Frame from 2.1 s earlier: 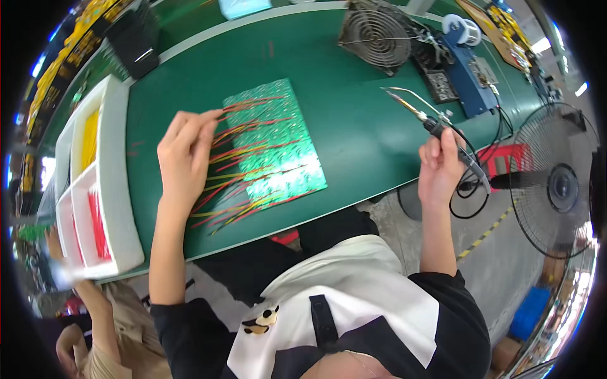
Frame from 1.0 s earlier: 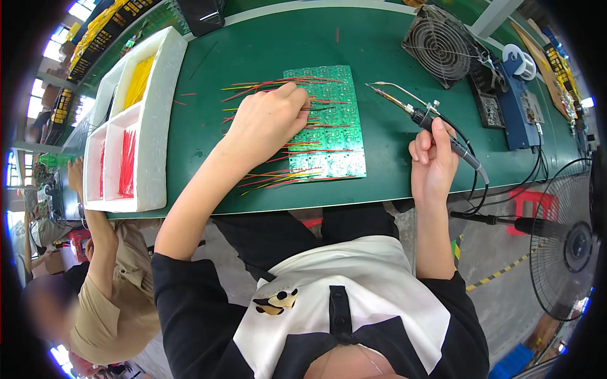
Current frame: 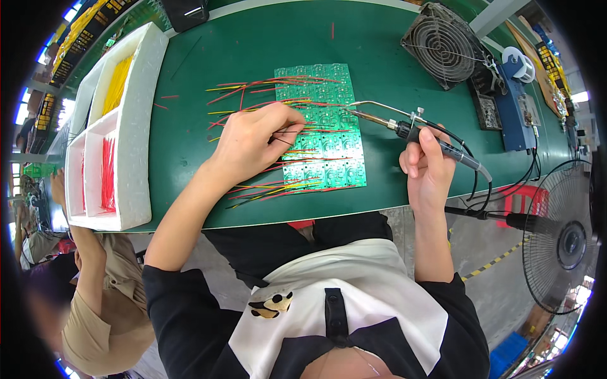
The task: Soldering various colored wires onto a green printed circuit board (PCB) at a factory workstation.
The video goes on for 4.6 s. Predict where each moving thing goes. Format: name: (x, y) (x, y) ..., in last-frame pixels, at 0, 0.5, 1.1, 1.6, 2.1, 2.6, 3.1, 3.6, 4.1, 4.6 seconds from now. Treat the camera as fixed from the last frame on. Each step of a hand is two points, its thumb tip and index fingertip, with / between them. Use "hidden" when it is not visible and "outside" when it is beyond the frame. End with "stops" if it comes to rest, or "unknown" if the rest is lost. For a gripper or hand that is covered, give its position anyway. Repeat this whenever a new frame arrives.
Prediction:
soldering iron with solder feed tube: (408, 132) (404, 138) (401, 141) (403, 142) (423, 138) (428, 156) (409, 155) (404, 161) (401, 160) (412, 160)
bunch of black wires: (300, 132) (300, 132) (304, 130) (304, 131) (289, 132) (294, 158) (312, 152) (316, 154) stops
left hand: (294, 128)/(294, 124) (294, 134)/(293, 129) (294, 134)/(298, 129) (294, 133)/(297, 128) (288, 135)/(285, 125) (280, 162)/(277, 159) (298, 156)/(304, 150) (299, 160)/(308, 154) stops
right hand: (427, 128)/(419, 130) (423, 130)/(421, 140) (422, 131)/(422, 145) (423, 134)/(421, 145) (445, 136)/(435, 140) (449, 153)/(440, 154) (429, 148)/(424, 154) (423, 153)/(424, 157) (419, 156)/(420, 159) (432, 154)/(429, 161)

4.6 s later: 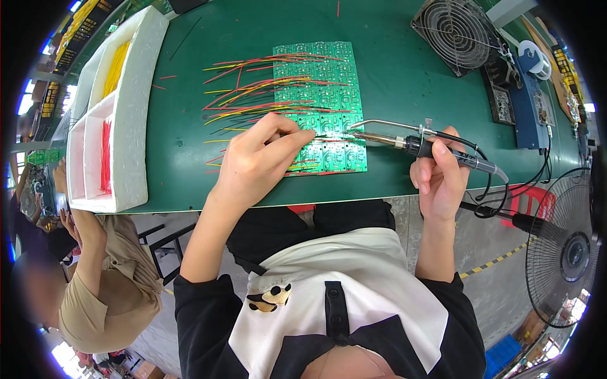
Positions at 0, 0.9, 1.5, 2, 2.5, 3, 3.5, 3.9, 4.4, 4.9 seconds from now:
soldering iron with solder feed tube: (417, 146) (439, 123) (443, 120) (422, 127) (426, 146) (411, 152) (410, 151) (409, 155) (454, 135) (463, 117)
green circuit board panel: (320, 105) (320, 105) (319, 86) (320, 91) stops
bunch of black wires: (316, 136) hidden hidden (292, 140) (323, 141) (321, 140) (322, 140) (323, 143) (324, 140) hidden
left hand: (296, 142)/(308, 133) (260, 193)/(256, 194) (303, 157)/(302, 155) (282, 144)/(283, 139) (310, 142)/(312, 138) (306, 145)/(312, 137) (305, 142)/(312, 136) (306, 144)/(314, 138) (309, 140)/(314, 133) (319, 151)/(317, 147)
right hand: (439, 141)/(437, 149) (459, 125)/(450, 122) (461, 124)/(453, 124) (439, 125)/(435, 125) (446, 148)/(444, 148) (429, 150)/(433, 151) (429, 149)/(432, 153) (426, 153)/(431, 156) (475, 136)/(468, 128) (478, 119)/(470, 124)

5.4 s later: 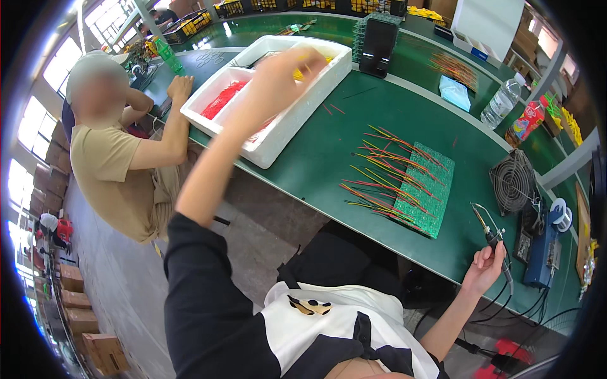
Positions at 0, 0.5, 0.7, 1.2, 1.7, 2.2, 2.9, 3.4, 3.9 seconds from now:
soldering iron with solder feed tube: (494, 242) (492, 243) (494, 242) (495, 243) (496, 242) (496, 242) (495, 242) (496, 235) (486, 177)
bunch of yellow wires: hidden hidden (302, 58) (298, 52) (299, 49) (300, 49) (294, 26) (352, 25) (420, 133)
left hand: (320, 72)/(320, 65) (306, 64)/(303, 63) (299, 58)/(298, 57) (298, 52)/(298, 49) (298, 50)/(299, 49) (298, 49)/(299, 48) (295, 25)/(298, 24) (353, 26)/(356, 23) (420, 136)/(413, 133)
right hand: (503, 245)/(497, 246) (501, 247)/(496, 245) (503, 248)/(497, 245) (503, 249)/(498, 244) (504, 249)/(499, 247) (504, 248)/(499, 245) (503, 247)/(498, 243) (503, 239)/(500, 238) (494, 179)/(491, 180)

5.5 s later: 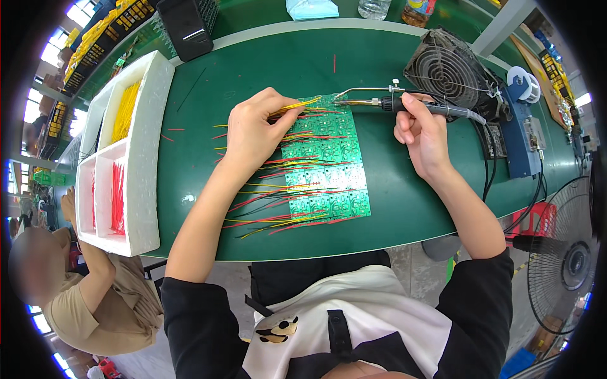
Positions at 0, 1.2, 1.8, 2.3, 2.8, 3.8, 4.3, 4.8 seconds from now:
soldering iron with solder feed tube: (393, 104) (391, 107) (390, 108) (394, 105) (408, 105) (402, 125) stops
bunch of yellow wires: (296, 105) (296, 106) (298, 108) (298, 107) (269, 70) (297, 133) stops
left hand: (293, 110)/(296, 104) (292, 110)/(296, 103) (293, 111)/(297, 104) (292, 111)/(296, 104) (269, 82)/(277, 79) (295, 135)/(297, 129) stops
right hand: (407, 96)/(406, 101) (405, 100)/(404, 102) (404, 100)/(404, 103) (409, 97)/(409, 101) (426, 96)/(422, 102) (418, 117)/(421, 122) (414, 120)/(418, 124) (414, 120)/(418, 124)

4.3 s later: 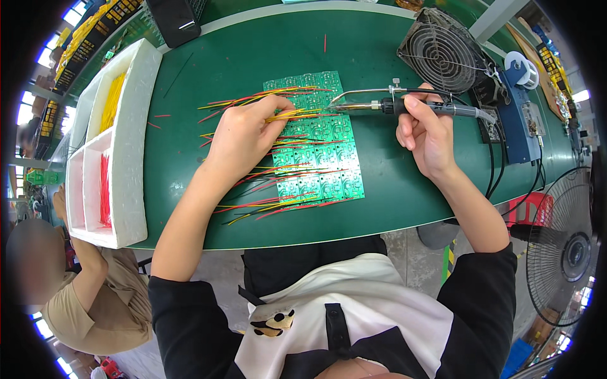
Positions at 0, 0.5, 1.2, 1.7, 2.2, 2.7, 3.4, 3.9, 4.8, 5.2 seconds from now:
soldering iron with solder feed tube: (392, 106) (392, 105) (391, 107) (390, 107) (398, 102) (395, 102) (391, 106) (392, 107) (396, 103) (404, 99)
bunch of yellow wires: (289, 115) (288, 114) (287, 114) (288, 114) (286, 113) (279, 101) stops
left hand: (282, 118)/(284, 108) (281, 116)/(284, 106) (282, 118)/(286, 106) (284, 119)/(286, 107) (281, 115)/(286, 103) (280, 101)/(280, 95) (289, 109)/(287, 103) stops
right hand: (409, 97)/(413, 103) (409, 98)/(414, 102) (409, 99)/(412, 104) (407, 99)/(412, 105) (419, 93)/(413, 94) (414, 94)/(415, 99) (408, 97)/(409, 102) (408, 99)/(413, 103) (414, 95)/(415, 100) (421, 92)/(419, 98)

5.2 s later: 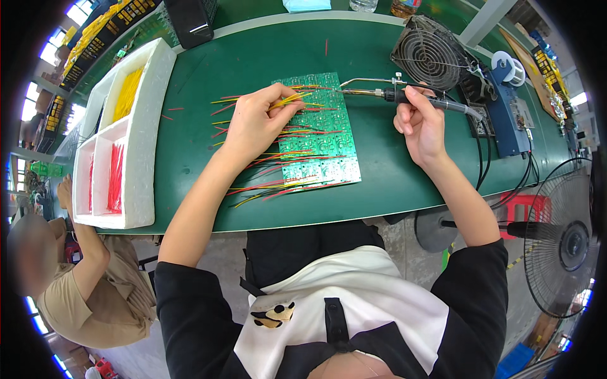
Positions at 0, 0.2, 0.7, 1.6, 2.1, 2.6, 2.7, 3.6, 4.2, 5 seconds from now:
soldering iron with solder feed tube: (396, 95) (407, 91) (400, 117) (395, 125) (393, 126) (392, 126) (392, 126) (414, 124) (409, 147) (401, 150)
bunch of yellow wires: (289, 99) (288, 88) (307, 110) (299, 129) (299, 129) (299, 130) (299, 131) (273, 129) (315, 142) (314, 146)
left hand: (293, 107)/(290, 101) (286, 95)/(286, 96) (298, 114)/(293, 111) (299, 130)/(299, 126) (304, 130)/(302, 126) (306, 130)/(303, 126) (305, 131)/(303, 127) (276, 131)/(270, 126) (307, 142)/(307, 138) (303, 148)/(307, 144)
right hand: (411, 88)/(409, 93) (424, 85)/(420, 89) (417, 111)/(415, 115) (412, 119)/(413, 125) (409, 122)/(411, 124) (406, 120)/(409, 125) (408, 120)/(410, 125) (432, 121)/(426, 125) (425, 143)/(425, 148) (417, 147)/(419, 149)

